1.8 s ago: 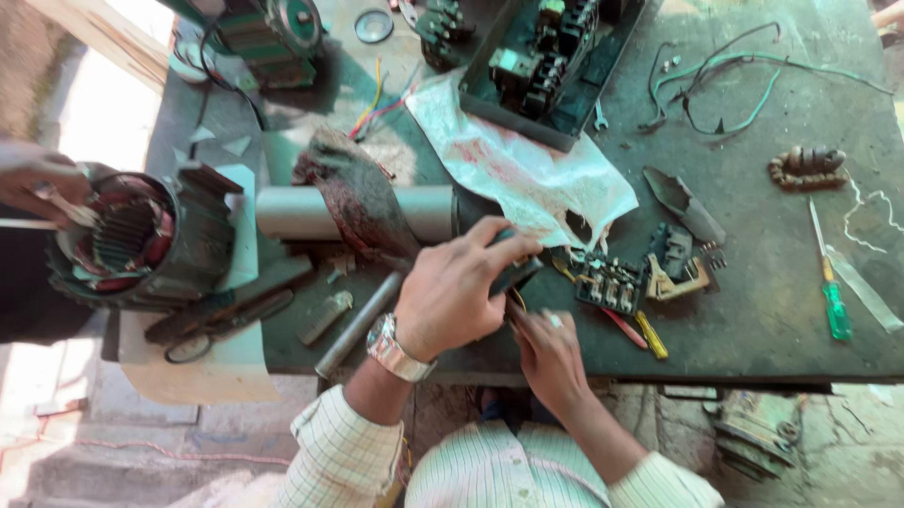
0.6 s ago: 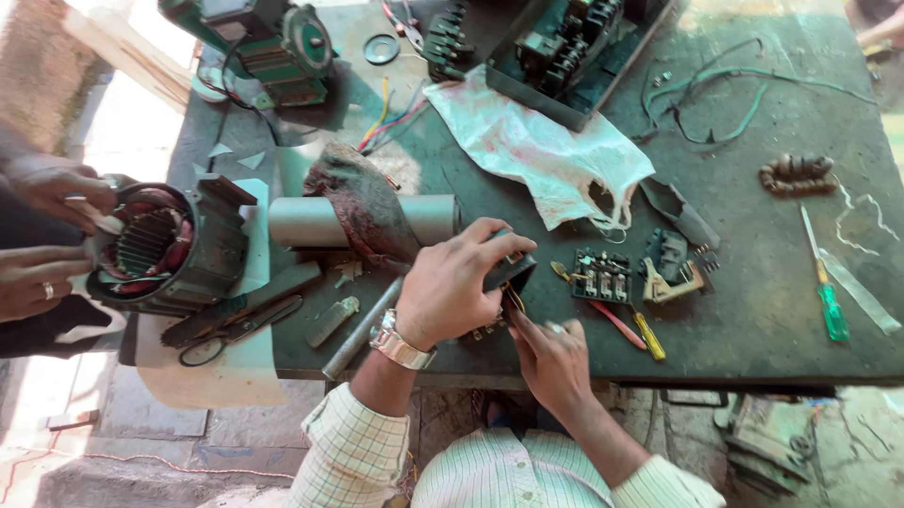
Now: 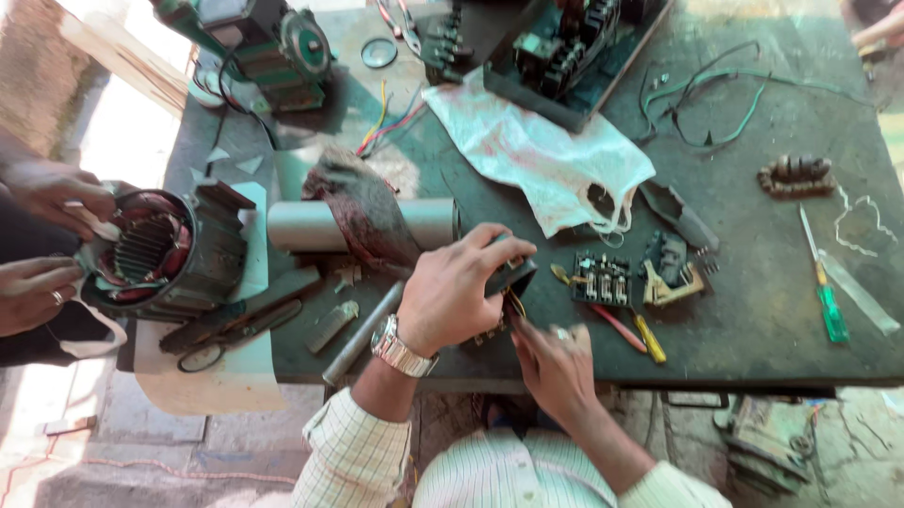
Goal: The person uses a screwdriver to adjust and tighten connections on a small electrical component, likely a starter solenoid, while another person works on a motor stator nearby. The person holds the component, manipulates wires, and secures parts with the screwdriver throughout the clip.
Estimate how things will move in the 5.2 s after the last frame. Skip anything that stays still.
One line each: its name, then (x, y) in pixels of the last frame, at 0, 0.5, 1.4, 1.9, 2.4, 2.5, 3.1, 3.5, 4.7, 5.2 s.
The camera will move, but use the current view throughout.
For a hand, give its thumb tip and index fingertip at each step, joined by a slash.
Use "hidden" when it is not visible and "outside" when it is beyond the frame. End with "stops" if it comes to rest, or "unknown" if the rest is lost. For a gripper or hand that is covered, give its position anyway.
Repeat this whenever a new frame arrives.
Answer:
small dark strip of sandpaper: (508, 316) (507, 308) (506, 300) (540, 310) (506, 304) (501, 302) (506, 296) hidden hidden hidden
left hand: (505, 283)/(527, 243) (499, 287)/(524, 246) (492, 288)/(525, 246) (489, 286)/(522, 242) (495, 288)/(524, 245) (493, 290)/(523, 245) (487, 291)/(521, 248) (490, 296)/(521, 254) (487, 290)/(520, 252) (487, 288)/(515, 248)
right hand: (516, 334)/(511, 309) (523, 341)/(513, 308) (517, 333)/(512, 308) (541, 332)/(541, 319) (513, 332)/(509, 298) (512, 327)/(505, 296) (510, 340)/(510, 285) (514, 342)/(509, 283) (518, 340)/(510, 285) (519, 332)/(512, 286)

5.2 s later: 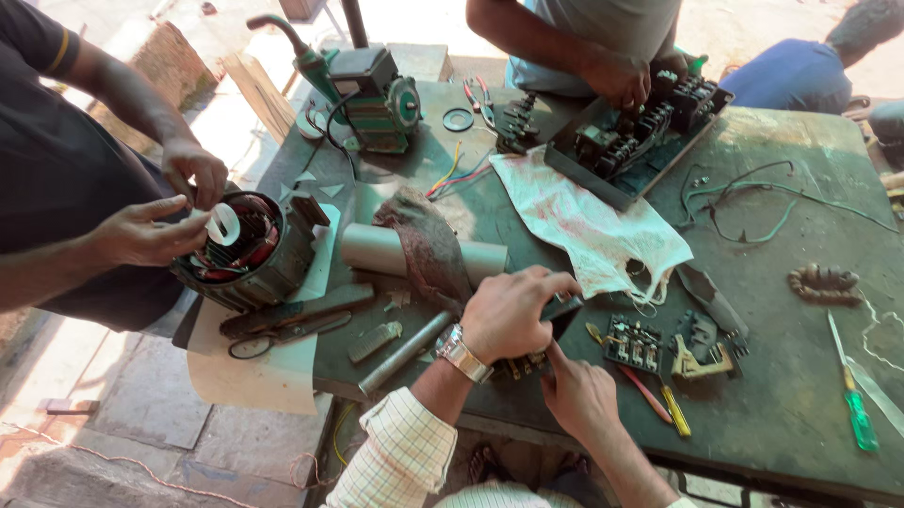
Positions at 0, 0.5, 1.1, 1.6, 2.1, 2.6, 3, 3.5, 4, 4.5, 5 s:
small dark strip of sandpaper: hidden hidden hidden hidden hidden (557, 355) (559, 360) (558, 347) (546, 348) (542, 345) (541, 335)
right hand: (550, 382)/(550, 338) (554, 366)/(548, 339) (558, 361)/(564, 353) (558, 358)/(563, 345) (557, 360)/(555, 352) (559, 364)/(561, 353) (557, 371)/(557, 352) (571, 366)/(571, 355) (550, 364)/(549, 348) (550, 364)/(548, 348) (547, 355)/(540, 337)

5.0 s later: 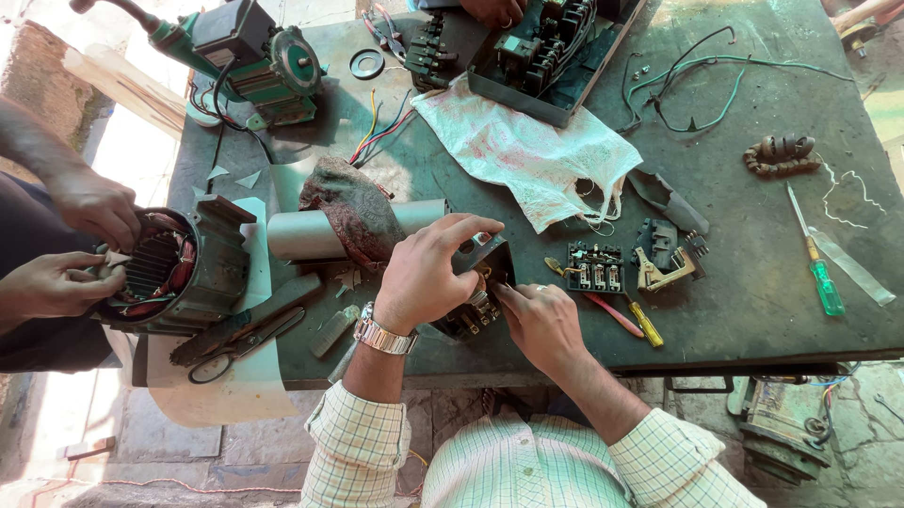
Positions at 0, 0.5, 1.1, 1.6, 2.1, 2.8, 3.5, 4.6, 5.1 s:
small dark strip of sandpaper: (496, 285) (506, 284) (500, 289) (506, 294) (505, 297) (503, 300) (498, 314) stops
left hand: (474, 269)/(495, 228) (477, 274)/(498, 233) (480, 279)/(503, 235) (487, 278)/(508, 236) (488, 280)/(510, 236) (487, 278)/(510, 237) (488, 280)/(511, 238) (520, 274)/(509, 236) (519, 269)/(510, 234)
right hand: (506, 304)/(495, 287) (508, 304)/(501, 290) (501, 304)/(500, 285) (503, 308)/(497, 284) (504, 311)/(495, 289) (513, 323)/(505, 295) (509, 335)/(498, 308) (515, 340)/(500, 314) (518, 344)/(501, 310)

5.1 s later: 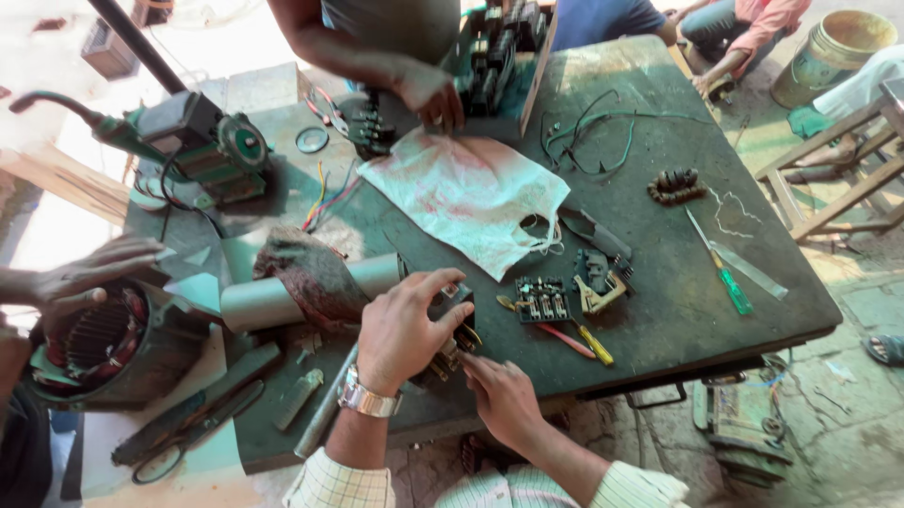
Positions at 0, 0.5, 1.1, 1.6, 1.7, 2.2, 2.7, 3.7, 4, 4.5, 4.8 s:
small black electrical contactor with metal terminals: (448, 326) (445, 327) (446, 328) (443, 326) (444, 322) (445, 317) (442, 320) (429, 348) (432, 329) stops
small dark strip of sandpaper: (458, 354) (456, 352) (457, 355) (452, 347) (453, 348) (439, 356) (440, 359) (448, 384) (450, 372) stops
left hand: (470, 307)/(458, 276) (469, 307)/(458, 276) (468, 308)/(455, 278) (452, 294)/(438, 269) (455, 294)/(440, 268) (452, 298)/(435, 273) (445, 312)/(438, 276) (447, 340)/(442, 301) (445, 322)/(439, 278) (442, 329)/(440, 289) (438, 328)/(440, 288)
right hand: (480, 382)/(460, 351) (474, 377)/(459, 354) (477, 377)/(457, 350) (479, 373)/(460, 349) (480, 369)/(461, 347) (472, 378)/(448, 355) (462, 381)/(442, 359) (465, 406)/(448, 383) (469, 393)/(448, 367) stops

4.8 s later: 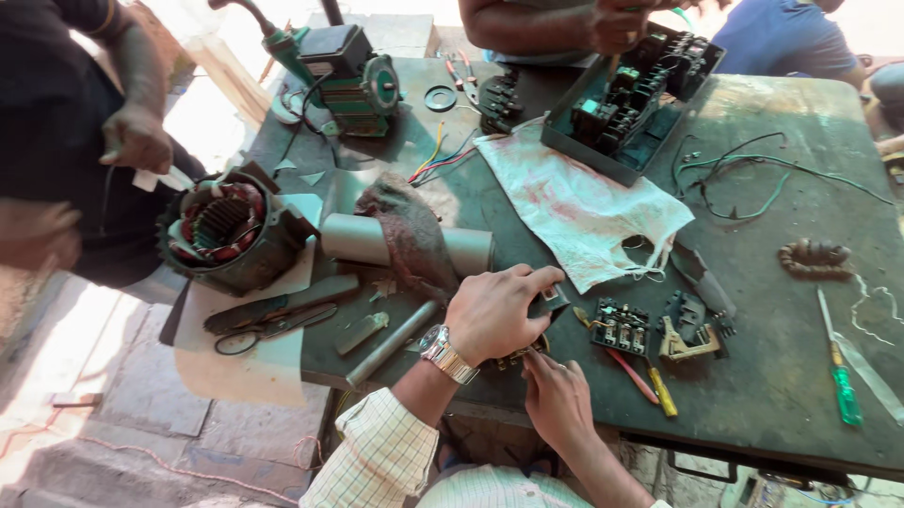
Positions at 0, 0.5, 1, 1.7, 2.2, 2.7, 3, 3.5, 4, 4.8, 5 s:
small dark strip of sandpaper: (525, 353) (524, 350) (529, 348) (523, 373) (512, 352) (513, 345) (513, 346) (514, 353) (514, 349) hidden hidden
right hand: (537, 377)/(524, 355) (535, 381)/(526, 349) (531, 370)/(526, 363) (540, 411)/(529, 374) (525, 382)/(516, 348) (529, 380)/(516, 343) (529, 381)/(517, 347) (525, 380)/(515, 347) (525, 382)/(514, 348) (513, 387)/(503, 354) (512, 379)/(504, 351)

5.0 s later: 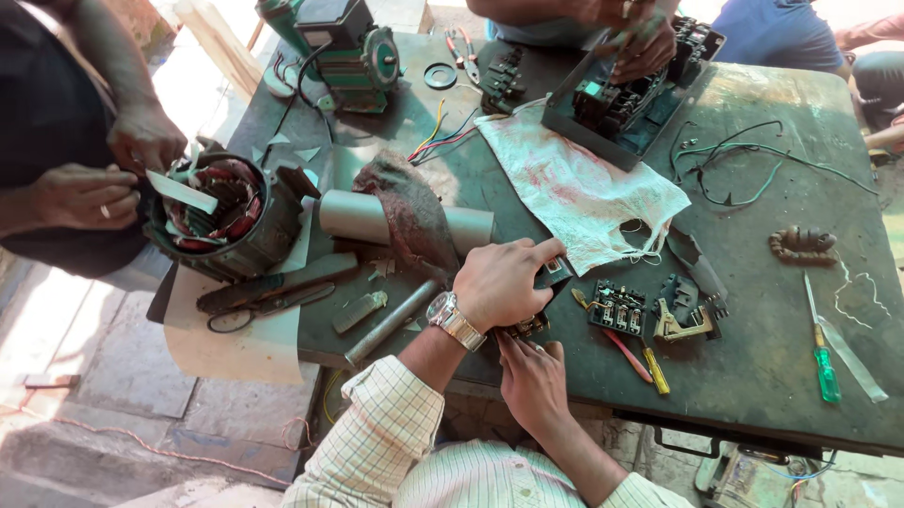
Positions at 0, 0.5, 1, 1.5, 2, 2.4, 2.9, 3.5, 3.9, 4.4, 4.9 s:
left hand: (549, 288)/(557, 256) (546, 296)/(557, 259) (548, 303)/(563, 256) (535, 302)/(549, 259) (540, 306)/(551, 262) (535, 289)/(531, 249) (531, 287)/(532, 249) (533, 287)/(532, 248) (533, 289)/(534, 249) (532, 285)/(530, 255) (528, 291)/(530, 256)
right hand: (509, 359)/(502, 331) (513, 364)/(500, 336) (519, 375)/(505, 348) (500, 383)/(488, 344) (501, 381)/(490, 346) (510, 382)/(496, 351) (514, 371)/(495, 342) (509, 362)/(501, 341) (500, 344)/(493, 334) (489, 352)/(483, 346) (482, 354)/(482, 342)

